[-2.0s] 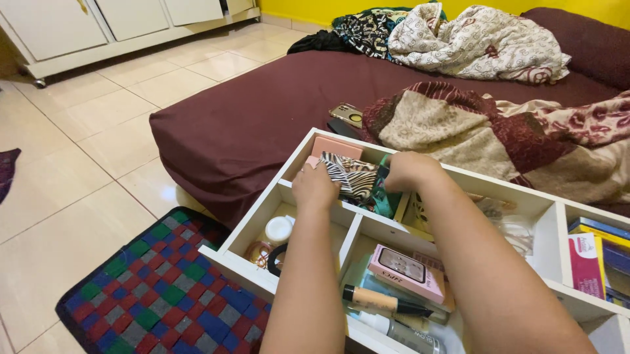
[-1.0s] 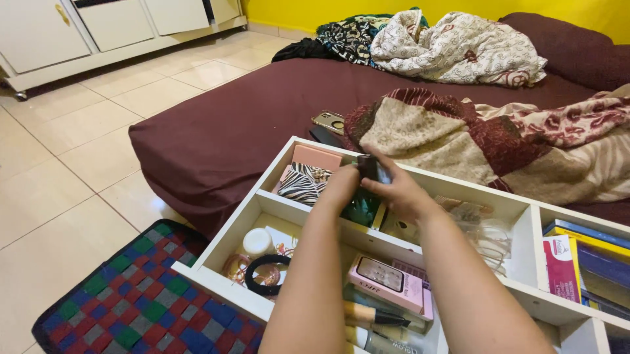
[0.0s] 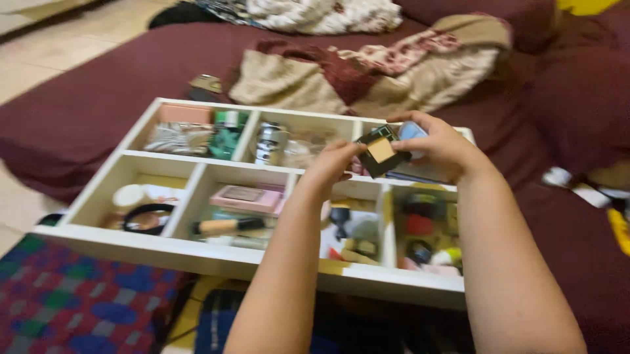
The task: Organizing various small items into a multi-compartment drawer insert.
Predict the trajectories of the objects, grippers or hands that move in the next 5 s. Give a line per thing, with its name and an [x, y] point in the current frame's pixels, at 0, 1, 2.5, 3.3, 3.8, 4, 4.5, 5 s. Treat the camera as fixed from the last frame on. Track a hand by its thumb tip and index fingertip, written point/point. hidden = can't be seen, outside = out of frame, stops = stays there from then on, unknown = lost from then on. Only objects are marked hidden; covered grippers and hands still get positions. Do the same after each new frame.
black square powder compact: [381, 150] [450, 184] [366, 183] [355, 198] [360, 228] [363, 237] stops
translucent blue plastic case: [411, 134] [495, 181] [396, 178] hidden hidden hidden [375, 200] [355, 214]
round pink-lidded compact: hidden [329, 214] [327, 233] hidden hidden hidden hidden hidden
left hand: [359, 146]/[361, 149] [409, 230]/[403, 220] [383, 256]/[372, 235] [347, 227]/[332, 209] [331, 254]/[328, 223] [333, 237]/[328, 209] [342, 212]/[327, 193] [326, 203]/[319, 184]
right hand: [396, 145]/[392, 121] [471, 189]/[470, 162] [384, 187]/[370, 165] [364, 194]/[347, 172] [367, 223]/[352, 207] [367, 231]/[352, 214] [380, 210]/[372, 194] [365, 220]/[357, 205]

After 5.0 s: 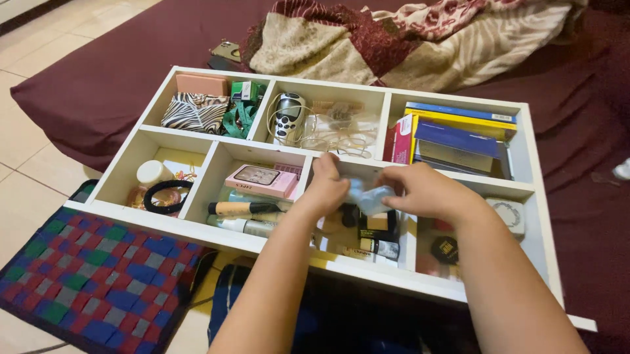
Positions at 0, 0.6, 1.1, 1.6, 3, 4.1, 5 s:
translucent blue plastic case: [372, 199] [383, 185] [354, 179] hidden [422, 190] stops
round pink-lidded compact: hidden hidden [337, 221] [333, 205] stops
light blue contact lens case: [623, 170] [623, 170] [623, 170] [623, 170] outside hidden hidden
left hand: [342, 181]/[334, 159] [354, 217]/[348, 193] [339, 198]/[339, 173] [412, 194]/[412, 175] outside outside [595, 267]/[592, 253]
right hand: [384, 204]/[376, 186] [396, 185]/[396, 165] [375, 193]/[371, 176] [436, 201]/[424, 184] outside outside outside

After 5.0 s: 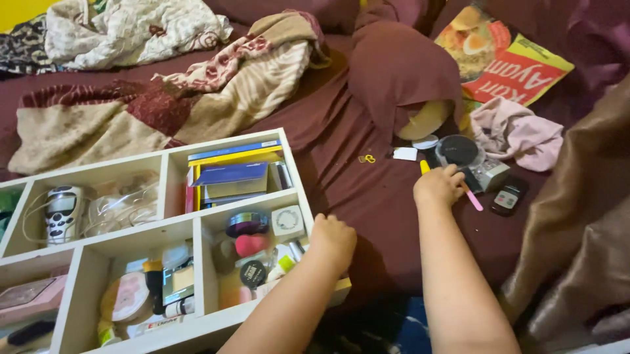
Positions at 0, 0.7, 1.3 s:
yellow and beige makeup tubes: [425, 169] [400, 187] [406, 181]
left hand: [344, 256]/[341, 244] [361, 207]/[361, 207] [353, 205]/[358, 203]
right hand: [424, 177]/[440, 170] [384, 194]/[383, 190] [376, 197]/[386, 184]

